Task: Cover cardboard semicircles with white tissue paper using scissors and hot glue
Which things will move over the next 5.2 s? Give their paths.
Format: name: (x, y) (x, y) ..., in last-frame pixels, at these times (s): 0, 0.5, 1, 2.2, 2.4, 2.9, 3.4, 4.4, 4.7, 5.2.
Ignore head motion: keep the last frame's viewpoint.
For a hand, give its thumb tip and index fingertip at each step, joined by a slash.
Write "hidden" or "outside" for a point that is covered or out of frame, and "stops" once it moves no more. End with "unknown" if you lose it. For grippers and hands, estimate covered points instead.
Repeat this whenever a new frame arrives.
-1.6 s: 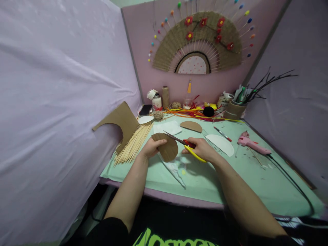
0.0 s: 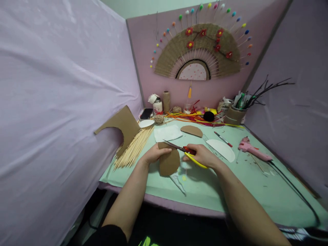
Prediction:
red and yellow handled scissors: (184, 151) (186, 148) (186, 150) (188, 153) (189, 153) (190, 153) (196, 142) (195, 143) (196, 146) (198, 148)
brown cardboard semicircle: (169, 160) (168, 160) (170, 162) (171, 163) (171, 164) (172, 164) (169, 152) (151, 135) stops
white tissue paper sheet: (178, 181) (178, 181) (178, 181) (178, 181) (178, 181) (178, 181) (178, 181) (178, 181) (178, 181) (170, 172)
left hand: (172, 150)/(173, 147) (170, 144)/(172, 147) (173, 149)/(173, 151) (175, 150)/(176, 152) (175, 151)/(175, 153) (175, 151)/(175, 154) (165, 137)/(165, 139) (139, 134)/(141, 134) stops
right hand: (183, 159)/(191, 156) (183, 156)/(192, 154) (185, 159)/(190, 155) (185, 160)/(194, 159) (186, 161)/(194, 159) (186, 159)/(193, 159) (195, 147)/(201, 147) (198, 150)/(201, 150) (197, 148)/(201, 147) (172, 159)/(176, 159)

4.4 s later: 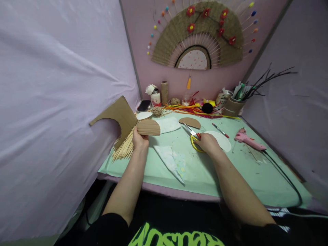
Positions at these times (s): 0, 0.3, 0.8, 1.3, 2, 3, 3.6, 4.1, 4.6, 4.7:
brown cardboard semicircle: (149, 127) (149, 127) (150, 127) (151, 127) (147, 122) (179, 133) (173, 141) (171, 149) stops
white tissue paper sheet: (172, 161) (172, 161) (171, 161) (180, 148) (179, 128) (176, 154) (172, 154) (171, 159) stops
left hand: (137, 126)/(138, 126) (137, 126)/(138, 125) (138, 126)/(139, 125) (140, 126)/(141, 125) (136, 126)/(138, 124) (173, 139)/(169, 133) (166, 158)/(168, 144) (167, 162)/(164, 141) stops
right hand: (195, 141)/(198, 141) (195, 139)/(199, 138) (170, 150)/(174, 150) (187, 130)/(187, 132) (191, 114)/(188, 111) (179, 139)/(189, 123) (177, 150)/(176, 132) (179, 156)/(172, 139) (177, 156)/(172, 140) (177, 156)/(172, 142)

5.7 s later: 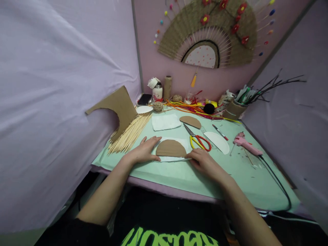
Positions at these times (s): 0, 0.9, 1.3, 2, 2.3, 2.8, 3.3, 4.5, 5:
red and yellow handled scissors: (195, 138) (195, 138) (195, 138) (195, 138) (195, 138) (195, 137) (196, 138) (189, 136) (199, 111)
brown cardboard semicircle: (171, 149) (171, 148) (172, 148) (174, 149) (176, 149) (175, 150) (184, 140) (156, 120) (175, 122)
white tissue paper sheet: (172, 158) (172, 159) (172, 159) (175, 160) (177, 160) (173, 159) (187, 145) (162, 119) (176, 131)
left hand: (161, 160)/(163, 138) (171, 162)/(169, 139) (171, 162)/(169, 139) (169, 159)/(175, 155) (170, 154)/(174, 150) (176, 154)/(176, 137) (179, 144)/(180, 139) (151, 121)/(156, 115) (160, 121)/(156, 116)
right hand: (192, 159)/(186, 159) (176, 157)/(171, 140) (177, 156)/(173, 139) (186, 169)/(179, 166) (191, 167)/(184, 163) (196, 142)/(199, 142) (196, 143)/(198, 141) (184, 137)/(182, 138) (185, 116)/(191, 116)

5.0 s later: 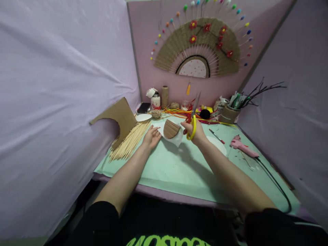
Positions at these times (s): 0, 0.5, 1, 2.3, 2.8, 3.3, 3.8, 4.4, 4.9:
red and yellow handled scissors: (193, 118) (194, 102) (189, 135) (182, 141) stops
brown cardboard semicircle: (171, 129) (171, 138) (178, 142) stops
white tissue paper sheet: (173, 137) (172, 118) (168, 134) (162, 131) stops
left hand: (158, 129)/(154, 124) (165, 131)/(182, 137) (169, 136)/(168, 127) (169, 130)/(165, 123) (172, 131)/(167, 125) (172, 132)/(168, 127) (171, 131)/(166, 126) stops
right hand: (180, 123)/(186, 123) (180, 107)/(187, 108) (179, 139)/(185, 137) (178, 145)/(185, 142) (178, 145)/(185, 144) (177, 145)/(185, 146) (177, 147)/(185, 146) (177, 146)/(186, 148) (175, 148)/(185, 148)

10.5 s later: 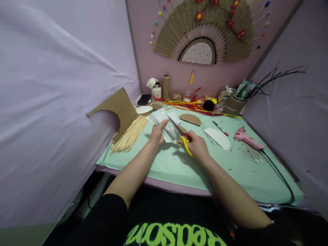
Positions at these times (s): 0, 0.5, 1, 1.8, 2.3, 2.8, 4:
red and yellow handled scissors: (184, 136) (184, 136) (184, 136) (184, 136) (184, 136) (191, 130) (194, 131)
white tissue paper sheet: (165, 125) (164, 125) (165, 126) (165, 126) (166, 127) (169, 131) (173, 131)
left hand: (169, 119)/(167, 116) (172, 121)/(168, 116) (172, 121)/(168, 116) (173, 122)/(169, 116) (175, 123)/(171, 118) (168, 120)/(170, 120) (183, 132)/(178, 126)
right hand: (177, 139)/(188, 141) (177, 139)/(188, 139) (178, 139)/(187, 141) (178, 137)/(188, 141) (178, 137)/(188, 141) (182, 132)/(187, 133) (181, 134)/(188, 134)

